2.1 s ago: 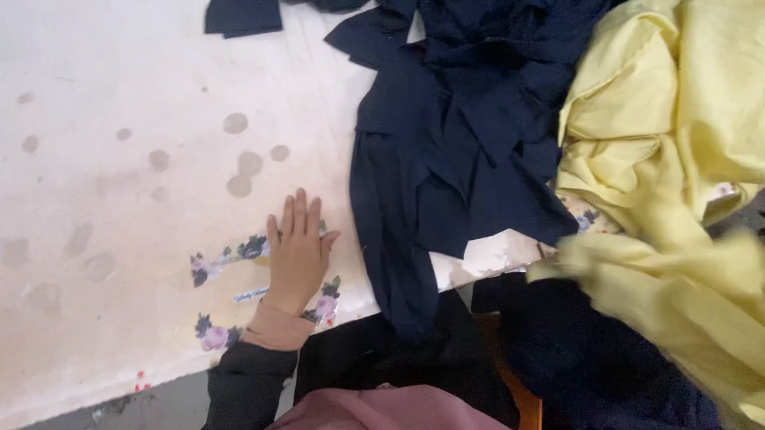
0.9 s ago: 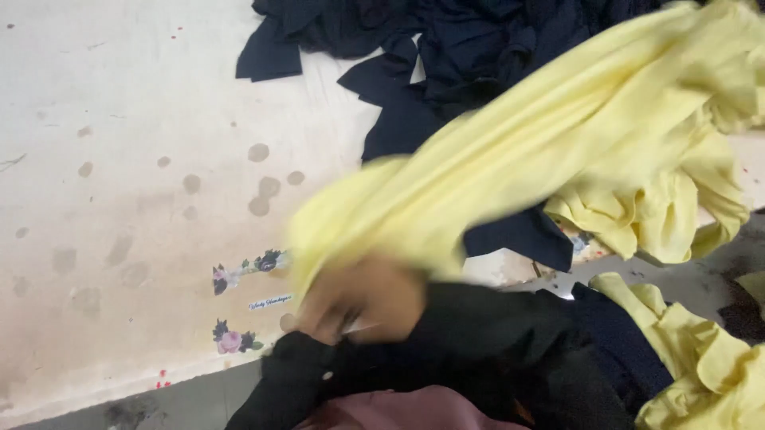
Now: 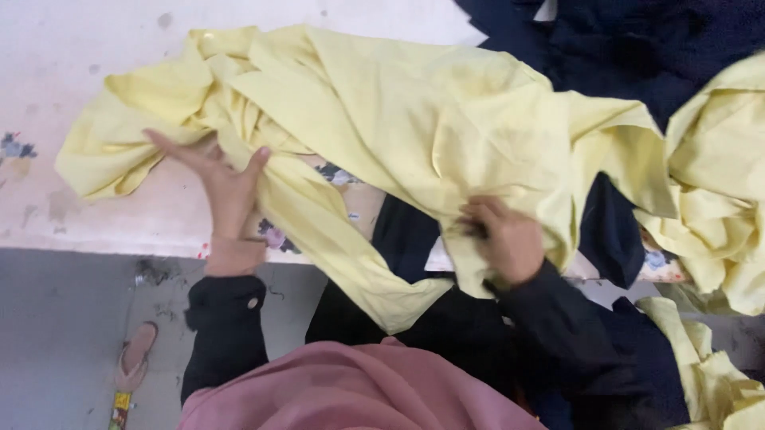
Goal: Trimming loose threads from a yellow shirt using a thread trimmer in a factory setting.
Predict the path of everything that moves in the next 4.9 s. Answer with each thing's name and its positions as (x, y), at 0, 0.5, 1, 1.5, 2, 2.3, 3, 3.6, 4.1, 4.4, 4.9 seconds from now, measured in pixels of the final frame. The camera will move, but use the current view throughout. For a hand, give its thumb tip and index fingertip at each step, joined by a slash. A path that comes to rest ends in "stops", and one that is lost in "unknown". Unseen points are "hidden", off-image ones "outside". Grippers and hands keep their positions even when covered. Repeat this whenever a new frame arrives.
yellow shirt: (382, 125) (417, 69) (402, 67) (391, 42) (386, 98) (398, 101) (404, 116) (399, 115) stops
black and teal thread trimmer: (475, 227) (516, 200) (556, 174) (555, 164) (510, 278) (526, 305) (534, 300) (574, 316) (499, 294) (549, 249) (521, 299)
left hand: (256, 149)/(140, 138) (198, 74)/(149, 48) (372, 131)/(364, 111) (373, 112)/(358, 74) (424, 261)/(404, 218) (425, 273)/(425, 262) (452, 291)/(451, 257) (455, 286)/(447, 261) (446, 300)/(441, 272) (443, 301)/(440, 274) (391, 252)/(369, 219)

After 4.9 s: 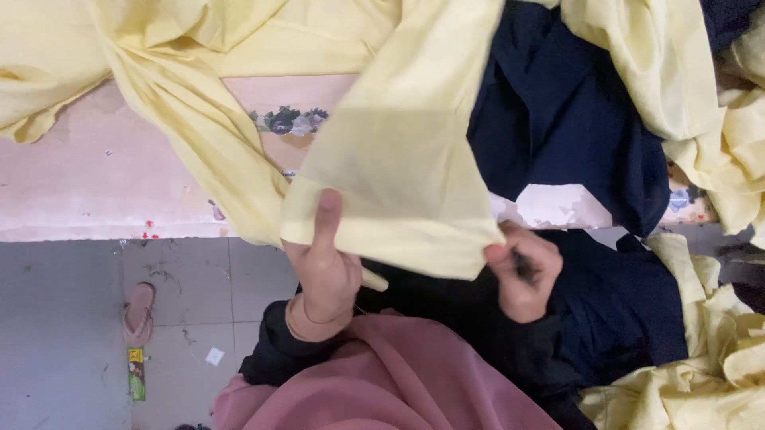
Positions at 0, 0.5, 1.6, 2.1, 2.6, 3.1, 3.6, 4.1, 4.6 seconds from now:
yellow shirt: (341, 36) (347, 35) (341, 41) (342, 43) (343, 40) (351, 19) (358, 24) (354, 19) outside
black and teal thread trimmer: (522, 266) (536, 242) (568, 277) (593, 246) (584, 263) (590, 202) (612, 241) (590, 252) (560, 267)
left hand: (366, 219)/(336, 179) (392, 252)/(365, 207) (443, 278)/(436, 216) (425, 253)/(426, 233) (473, 226)/(448, 196) (465, 212)/(476, 227) (467, 283)/(478, 203) (428, 343)/(439, 286) (386, 222)/(394, 218)
right hand: (486, 237)/(484, 250) (486, 219)/(488, 224) (522, 241)/(525, 217) (598, 228)/(560, 185) (569, 255)/(538, 227) (575, 189)/(536, 172) (585, 235)/(529, 224) (588, 232)/(563, 203) (513, 226)/(519, 223)

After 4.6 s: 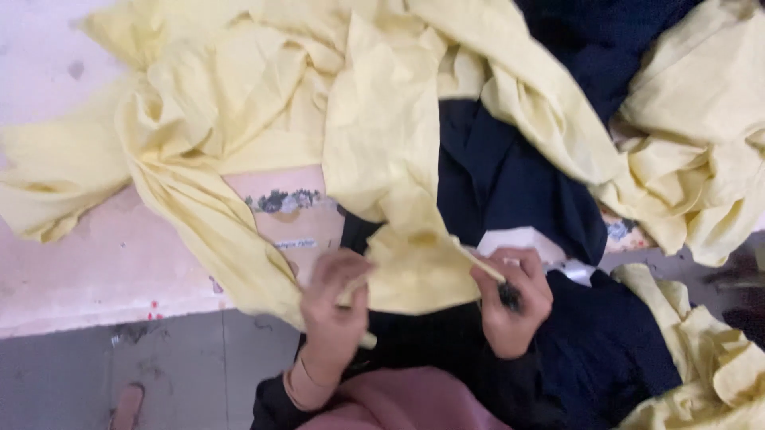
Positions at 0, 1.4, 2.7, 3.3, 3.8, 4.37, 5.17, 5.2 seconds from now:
yellow shirt: (311, 107) (317, 92) (353, 142) (326, 166) (325, 168) (317, 160) stops
black and teal thread trimmer: (510, 296) (451, 304) (614, 306) (472, 283) (458, 297) (405, 329) (390, 315) (390, 315)
left hand: (362, 275)/(368, 271) (397, 294)/(393, 300) (311, 328)/(278, 318) (351, 330)/(314, 290) (359, 327)/(343, 316) (362, 320)/(359, 310) (351, 320)/(345, 311) (352, 323)/(346, 313)
right hand: (467, 267)/(471, 263) (416, 295)/(410, 290) (521, 288)/(539, 275) (433, 274)/(441, 271) (422, 281)/(441, 270) (375, 296)/(369, 299) (381, 321)/(390, 291) (380, 320)/(389, 293)

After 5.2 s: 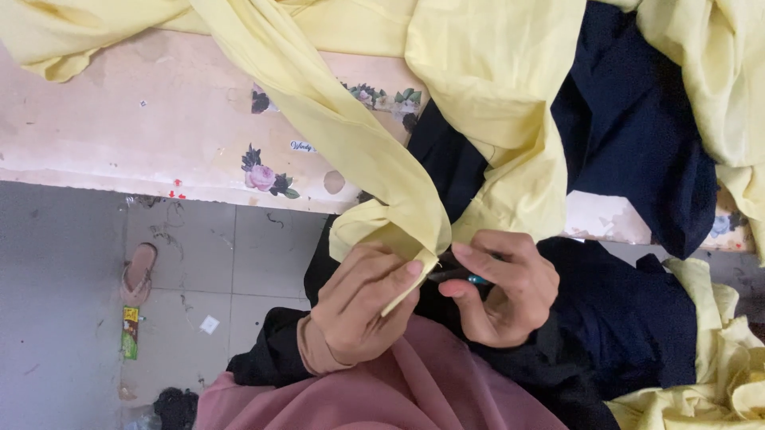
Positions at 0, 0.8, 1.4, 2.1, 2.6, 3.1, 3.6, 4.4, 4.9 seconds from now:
yellow shirt: (418, 42) (410, 45) (414, 43) (408, 41) (416, 42) (419, 41) (420, 41) (415, 50) (424, 62)
black and teal thread trimmer: (460, 274) (448, 277) (475, 268) (539, 247) (532, 282) (546, 295) (504, 329) (573, 254) (506, 297)
left hand: (413, 272)/(414, 263) (421, 287)/(412, 279) (428, 313)/(395, 280) (375, 254)/(406, 230) (384, 262)/(402, 205) (430, 287)/(418, 227) (434, 274)/(419, 214) (390, 281)/(382, 258) (403, 266)/(396, 243)
right hand: (446, 276)/(464, 248) (448, 283)/(463, 263) (427, 280)/(426, 249) (498, 220)/(497, 208) (472, 267)/(513, 225) (507, 274)/(516, 256) (439, 267)/(443, 265) (527, 200)/(528, 210) (448, 251)/(453, 264)

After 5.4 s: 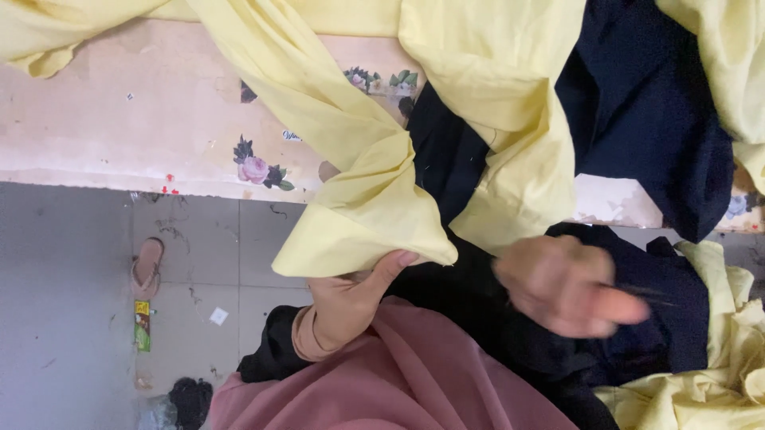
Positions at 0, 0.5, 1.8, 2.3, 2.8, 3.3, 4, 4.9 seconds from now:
black and teal thread trimmer: (628, 294) (509, 269) (484, 266) (511, 251) (557, 217) (551, 270) (512, 259) (507, 211)
left hand: (408, 260)/(382, 226) (447, 300)/(438, 251) (351, 174)/(329, 150) (403, 252)/(398, 220) (438, 307)/(406, 232) (443, 260)/(439, 252) (435, 261)/(440, 249) (480, 365)/(484, 372)
right hand: (597, 298)/(542, 317) (468, 246)/(463, 248) (441, 267)/(439, 259) (485, 250)/(472, 270) (520, 217)/(488, 219) (533, 268)/(569, 234) (478, 253)/(509, 249) (461, 234)/(467, 192)

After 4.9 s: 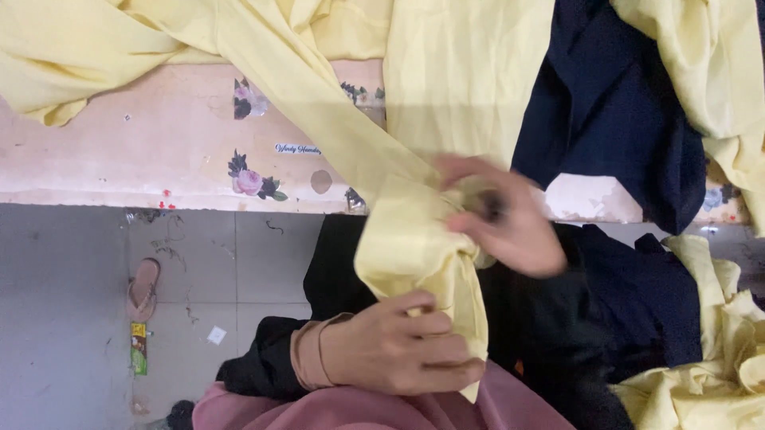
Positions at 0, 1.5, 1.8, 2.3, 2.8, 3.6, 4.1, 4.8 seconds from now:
yellow shirt: (394, 48) outside (401, 71) (403, 81) (407, 81) (405, 83) (395, 90) (406, 79)
black and teal thread trimmer: (490, 207) (388, 296) (391, 293) (389, 285) (406, 291) (564, 281) (557, 262) (549, 281)
left hand: (471, 354)/(476, 361) (368, 258)/(369, 255) (356, 259)/(358, 269) (358, 267)/(358, 262) (365, 275)/(363, 277) (376, 265)/(373, 273) (366, 257)/(360, 263) (283, 223)/(289, 210)
right hand: (447, 230)/(452, 192) (405, 290)/(371, 297) (390, 277)/(360, 266) (376, 265)/(368, 250) (395, 277)/(382, 261) (507, 271)/(511, 256) (534, 247)/(531, 255) (512, 252)/(516, 255)

